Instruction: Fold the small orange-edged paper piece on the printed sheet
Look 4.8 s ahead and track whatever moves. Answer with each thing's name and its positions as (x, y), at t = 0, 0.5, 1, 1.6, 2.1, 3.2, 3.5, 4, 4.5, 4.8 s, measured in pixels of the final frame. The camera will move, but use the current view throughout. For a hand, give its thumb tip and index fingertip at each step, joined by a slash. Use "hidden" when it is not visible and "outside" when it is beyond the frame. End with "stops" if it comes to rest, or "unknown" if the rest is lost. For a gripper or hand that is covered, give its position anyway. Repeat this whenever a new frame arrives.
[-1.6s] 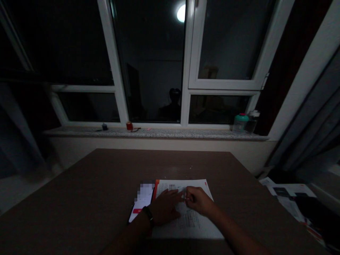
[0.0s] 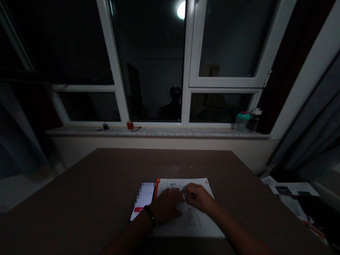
left hand: (179, 218)/(186, 204) (181, 218)/(185, 210) (182, 219)/(190, 206) (181, 218)/(187, 209) (182, 217)/(187, 207) (183, 218)/(190, 203) (181, 213)/(186, 201) (181, 209)/(186, 199) (177, 205)/(177, 198) (175, 203)/(176, 197)
right hand: (191, 199)/(191, 200) (190, 199)/(189, 202) (191, 197)/(189, 199) (190, 192)/(189, 194) (191, 189)/(190, 192) (189, 194)/(189, 194) (191, 195)/(191, 195) (187, 204)/(188, 203) (195, 197)/(193, 196) (198, 197)/(195, 195)

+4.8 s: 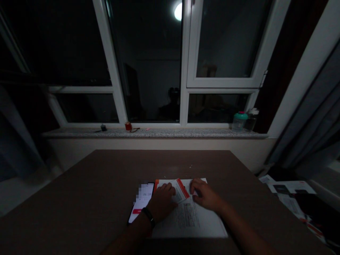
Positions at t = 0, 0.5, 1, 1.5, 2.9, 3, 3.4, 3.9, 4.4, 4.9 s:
left hand: (175, 204)/(175, 198) (178, 202)/(178, 199) (180, 209)/(183, 203) (181, 209)/(182, 201) (181, 217)/(185, 206) (181, 218)/(184, 206) (181, 221)/(185, 207) (180, 222)/(184, 208) (181, 222)/(186, 204) (181, 225)/(185, 209)
right hand: (197, 197)/(194, 195) (189, 194)/(187, 196) (188, 190)/(186, 191) (186, 187)/(186, 191) (187, 194)/(181, 188) (187, 194)/(182, 187) (186, 196)/(180, 190) stops

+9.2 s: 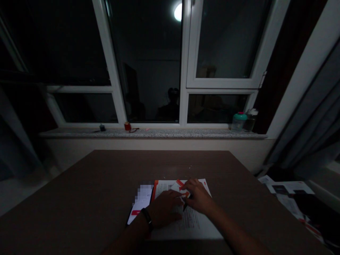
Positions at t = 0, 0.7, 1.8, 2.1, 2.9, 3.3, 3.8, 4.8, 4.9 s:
left hand: (180, 221)/(185, 207) (181, 218)/(183, 210) (180, 223)/(187, 204) (181, 224)/(186, 205) (180, 225)/(184, 208) (180, 225)/(184, 209) (181, 223)/(185, 201) (180, 229)/(184, 208) (180, 228)/(184, 208)
right hand: (186, 199)/(182, 191) (189, 190)/(185, 187) (198, 192)/(196, 191) (191, 194)/(190, 194) (188, 196)/(188, 195) (188, 201)/(189, 199) (189, 207)/(189, 205) (188, 193)/(188, 195) (188, 194)/(188, 196)

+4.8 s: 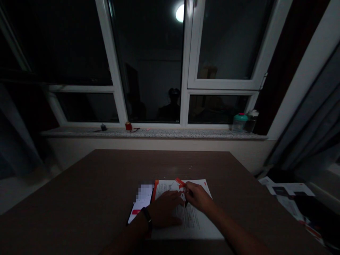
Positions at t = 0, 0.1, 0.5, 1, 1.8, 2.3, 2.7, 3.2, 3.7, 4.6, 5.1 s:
left hand: (180, 229)/(184, 208) (180, 228)/(184, 208) (179, 228)/(184, 209) (180, 228)/(185, 206) (182, 223)/(185, 210) (181, 224)/(189, 203) (183, 220)/(188, 210) (182, 224)/(187, 208) (182, 220)/(187, 204) (175, 207)/(179, 198) (177, 206)/(177, 195)
right hand: (188, 193)/(189, 195) (188, 194)/(189, 196) (190, 199)/(190, 199) (188, 193)/(188, 196) (188, 191)/(187, 195) (189, 196)/(188, 198) (188, 200)/(188, 203) (190, 191)/(190, 194) (194, 187)/(195, 190) (197, 195)/(194, 195) (199, 193)/(193, 192)

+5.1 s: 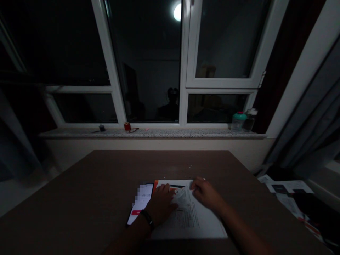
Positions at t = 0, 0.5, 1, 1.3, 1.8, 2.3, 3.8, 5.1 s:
small orange-edged paper piece: (178, 195) (179, 196) (180, 194) (180, 194) (184, 192) (186, 193) (183, 201) (183, 203)
left hand: (176, 206)/(177, 195) (174, 203)/(175, 198) (179, 203)/(180, 198) (181, 205)/(184, 194) (186, 206)/(184, 182) (188, 209)/(181, 177) (179, 210)/(184, 200) (179, 217)/(184, 196)
right hand: (199, 192)/(193, 191) (193, 204)/(187, 195) (189, 198)/(185, 191) (190, 199)/(183, 188) (191, 195)/(186, 180) (191, 191)/(186, 183) (192, 193)/(188, 190) (188, 191)/(187, 193)

